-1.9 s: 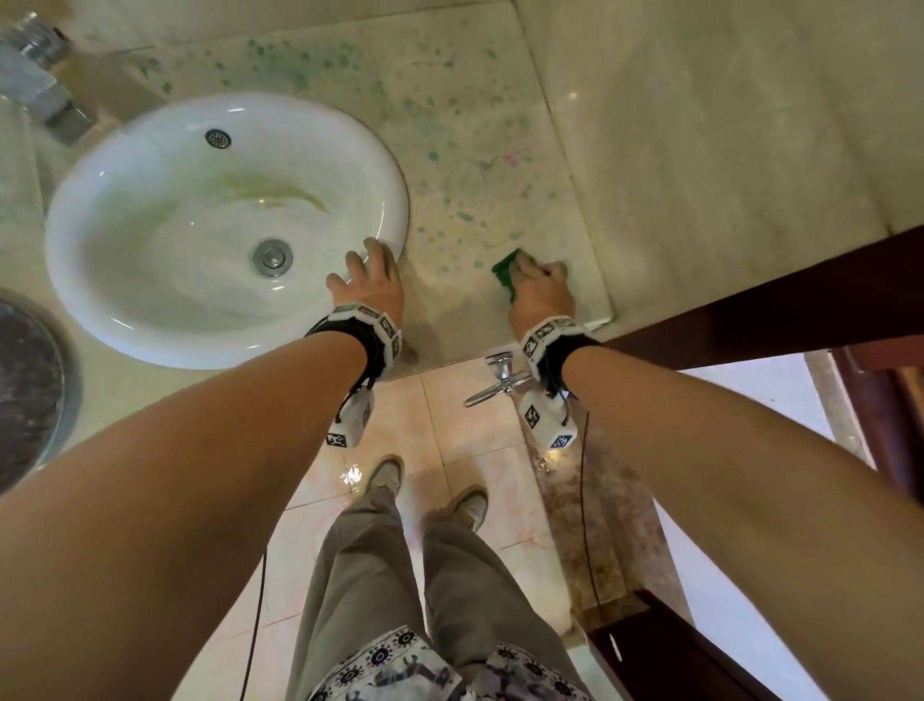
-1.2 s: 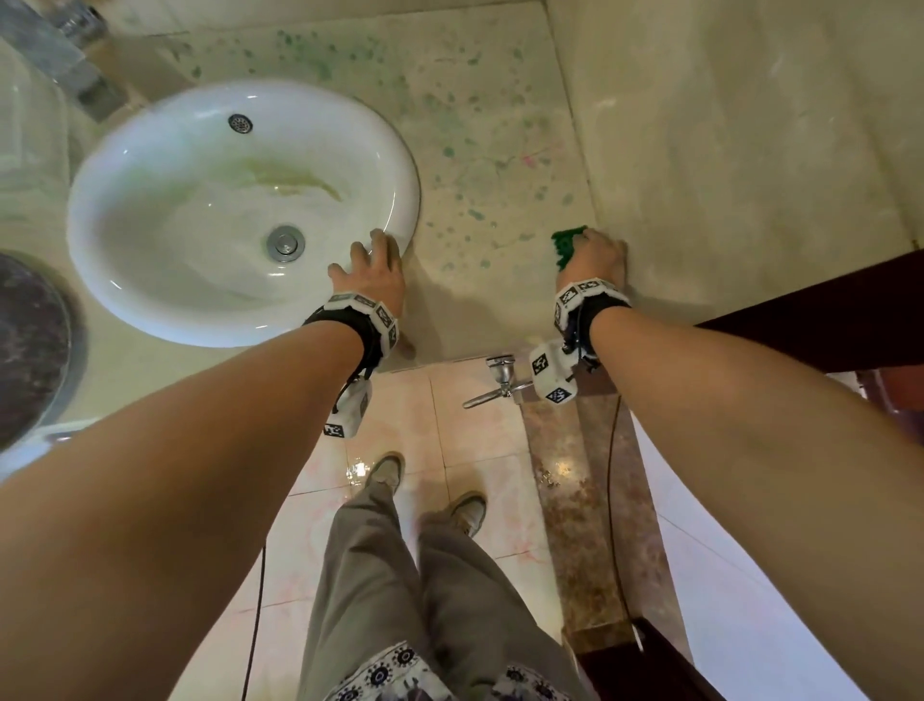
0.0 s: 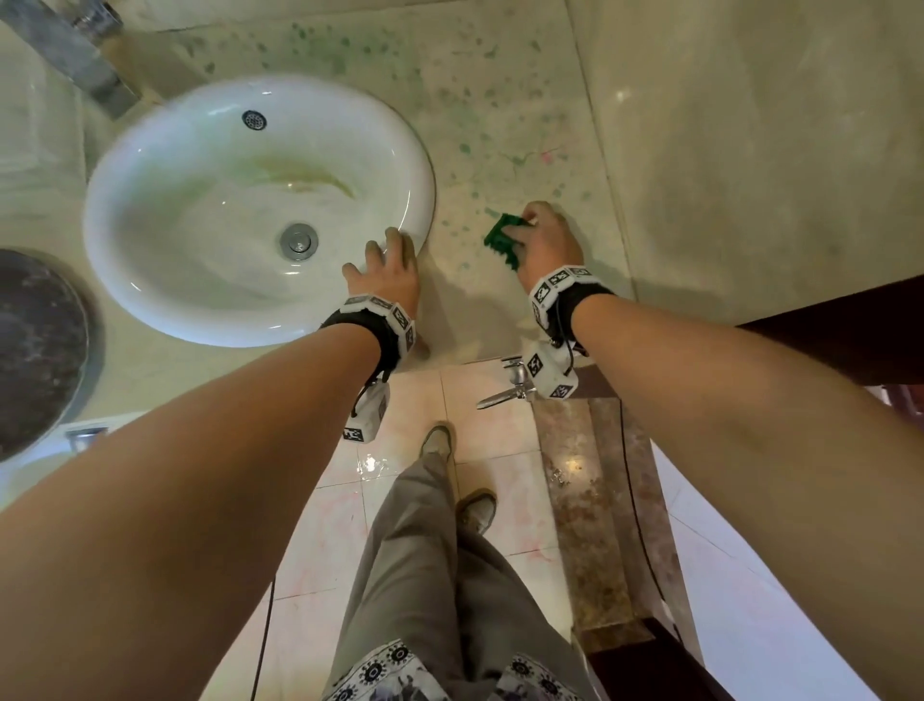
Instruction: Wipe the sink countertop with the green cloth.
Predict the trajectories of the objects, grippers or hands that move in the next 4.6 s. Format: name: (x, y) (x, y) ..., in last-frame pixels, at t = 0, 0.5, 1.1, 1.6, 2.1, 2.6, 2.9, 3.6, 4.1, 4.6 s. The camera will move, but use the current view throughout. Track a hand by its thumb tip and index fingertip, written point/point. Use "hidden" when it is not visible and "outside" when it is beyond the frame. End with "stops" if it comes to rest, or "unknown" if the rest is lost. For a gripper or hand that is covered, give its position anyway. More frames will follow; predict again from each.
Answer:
green cloth: (504, 238) (490, 279) (482, 305) (456, 284) (448, 218) (451, 267) (491, 255) (507, 270) (587, 232) (590, 209)
left hand: (429, 362)/(396, 241) (421, 364)/(395, 246) (437, 321)/(405, 200) (435, 318)/(412, 200) (425, 304)/(412, 204) (435, 320)/(410, 210) (433, 326)/(407, 214) (434, 323)/(411, 212) stops
right hand: (508, 238)/(514, 233) (502, 293)/(493, 273) (500, 314)/(481, 292) (472, 293)/(453, 276) (452, 210)/(457, 205) (458, 273)/(458, 262) (502, 258)/(495, 249) (521, 281)/(509, 262) (593, 255)/(601, 225) (574, 234)/(610, 204)

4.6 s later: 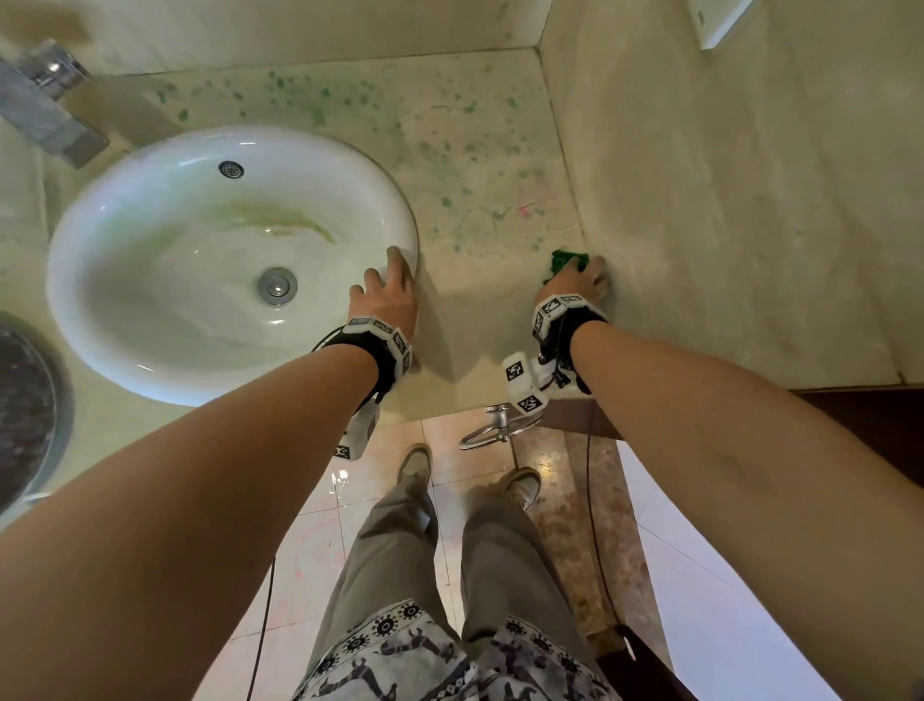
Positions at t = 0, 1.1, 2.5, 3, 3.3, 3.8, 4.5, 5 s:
green cloth: (566, 263) (549, 220) (509, 247) (500, 210) (480, 246) (482, 204) (461, 238) (431, 198)
left hand: (416, 372)/(393, 264) (417, 375)/(393, 263) (435, 306)/(391, 199) stops
right hand: (552, 286)/(584, 258) (545, 245)/(560, 211) (518, 243)/(523, 242) (503, 216)/(510, 209) (490, 247)/(479, 235) (496, 208)/(484, 193) (477, 232)/(455, 227) (446, 200)/(432, 194)

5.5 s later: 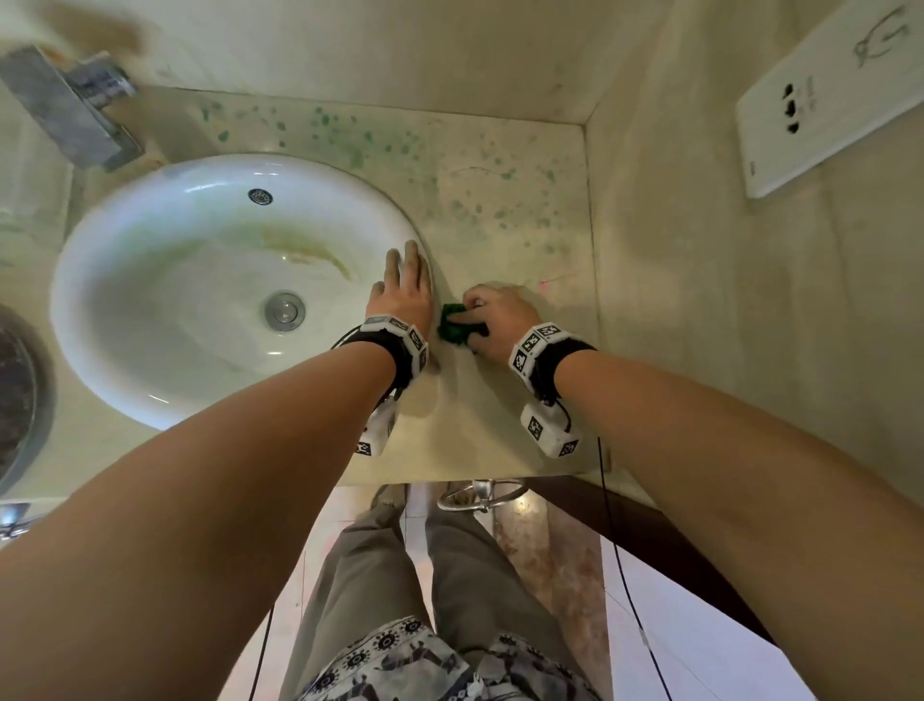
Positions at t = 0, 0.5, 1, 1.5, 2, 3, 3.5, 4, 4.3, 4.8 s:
green cloth: (458, 325) (490, 362) (505, 349) (479, 314) (463, 289) (552, 228) (535, 238) (536, 201) (488, 226) (491, 212)
left hand: (431, 363)/(415, 255) (414, 360)/(414, 255) (418, 343)/(413, 268) (435, 316)/(407, 244) (440, 306)/(391, 211) (457, 294)/(390, 204) stops
right hand: (470, 337)/(454, 320) (494, 357)/(482, 342) (482, 335)/(499, 330) (485, 320)/(485, 292) (476, 305)/(466, 283) (553, 253)/(563, 233) (543, 263)/(547, 233) (543, 219)/(542, 206) (502, 244)/(489, 229) (506, 227)/(494, 208)

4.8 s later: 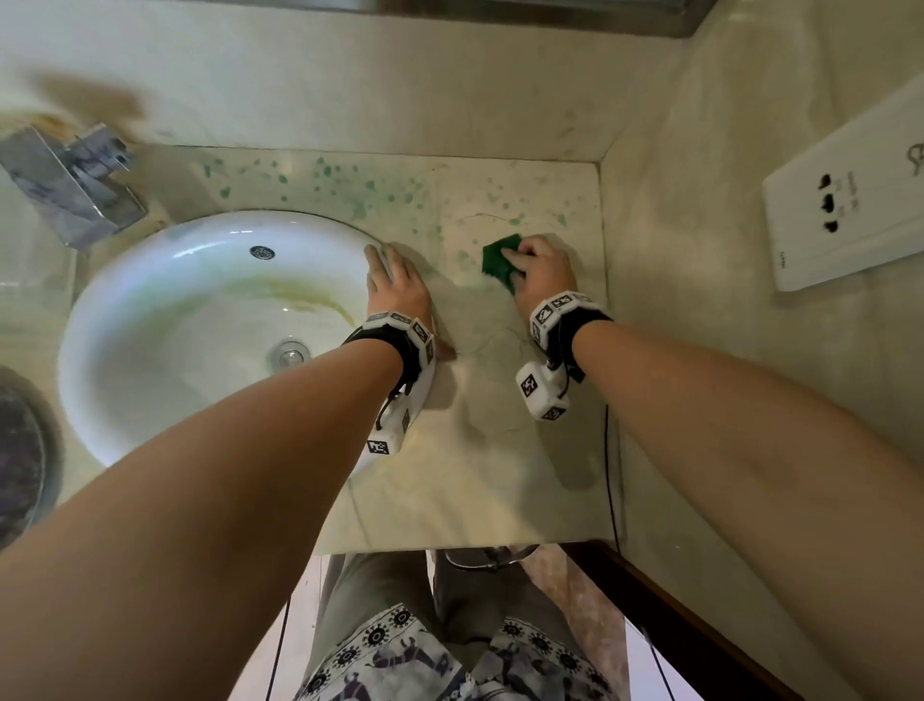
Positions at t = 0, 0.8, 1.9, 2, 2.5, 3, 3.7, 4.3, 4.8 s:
green cloth: (500, 260) (468, 314) (509, 279) (517, 276) (562, 245) (556, 196) (564, 231) (574, 176) (485, 181)
left hand: (457, 356)/(397, 256) (458, 353)/(399, 254) (447, 315)/(424, 235) (451, 309)/(443, 220) (459, 299)/(460, 191) stops
right hand: (515, 276)/(503, 255) (490, 321)/(467, 310) (523, 292)/(516, 267) (532, 285)/(524, 260) (567, 268)/(582, 243) (555, 224)/(571, 199) (571, 263)/(581, 236) (553, 212)/(572, 203) (500, 192)/(493, 172)

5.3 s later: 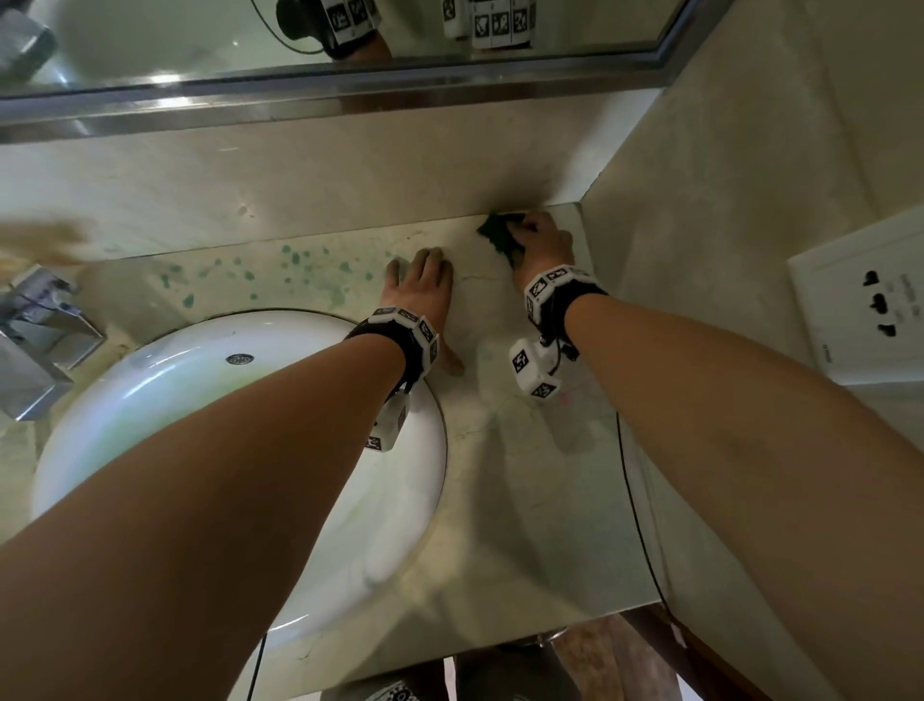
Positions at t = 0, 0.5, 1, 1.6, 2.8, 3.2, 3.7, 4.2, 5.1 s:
green cloth: (501, 234) (465, 296) (467, 315) (445, 295) (404, 254) (399, 300) (370, 251) (375, 280) (319, 266)
left hand: (459, 375)/(442, 261) (458, 365)/(425, 263) (386, 355)/(295, 293) (382, 356)/(294, 306) (381, 355)/(293, 299) (381, 355)/(291, 300) (381, 352)/(292, 300) (358, 345)/(282, 301) (290, 342)/(230, 299)
right hand: (519, 258)/(508, 223) (481, 309)/(476, 282) (479, 333)/(481, 307) (459, 312)/(465, 288) (427, 276)/(411, 246) (419, 299)/(404, 281) (382, 263)/(384, 253) (390, 288)/(387, 269) (323, 285)/(329, 250)

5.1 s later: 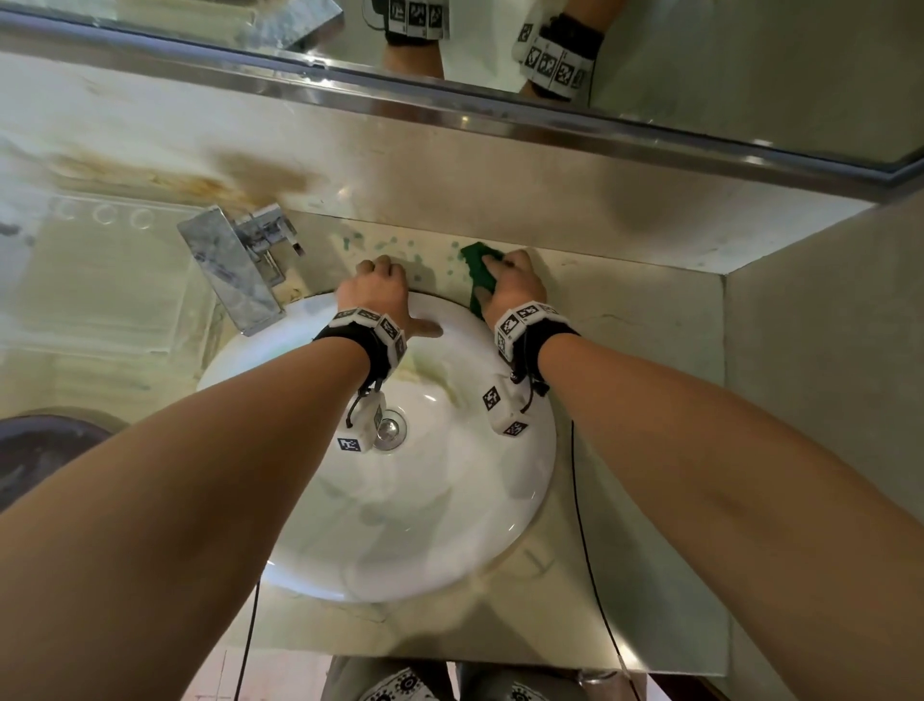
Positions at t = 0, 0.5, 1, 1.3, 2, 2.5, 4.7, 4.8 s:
green cloth: (479, 267) (488, 264) (457, 257) (425, 255) (483, 281) (492, 269) (387, 243) (412, 247)
left hand: (443, 329)/(396, 275) (444, 324)/(397, 274) (441, 324)/(395, 271) (442, 327)/(396, 272) (410, 318)/(360, 263) (381, 308)/(307, 272) unknown
right hand: (479, 286)/(490, 255) (495, 286)/(501, 257) (471, 272)/(469, 250) (432, 274)/(432, 251) (498, 267)/(487, 258) (494, 293)/(494, 271) (403, 264)/(390, 240) (419, 265)/(416, 242)

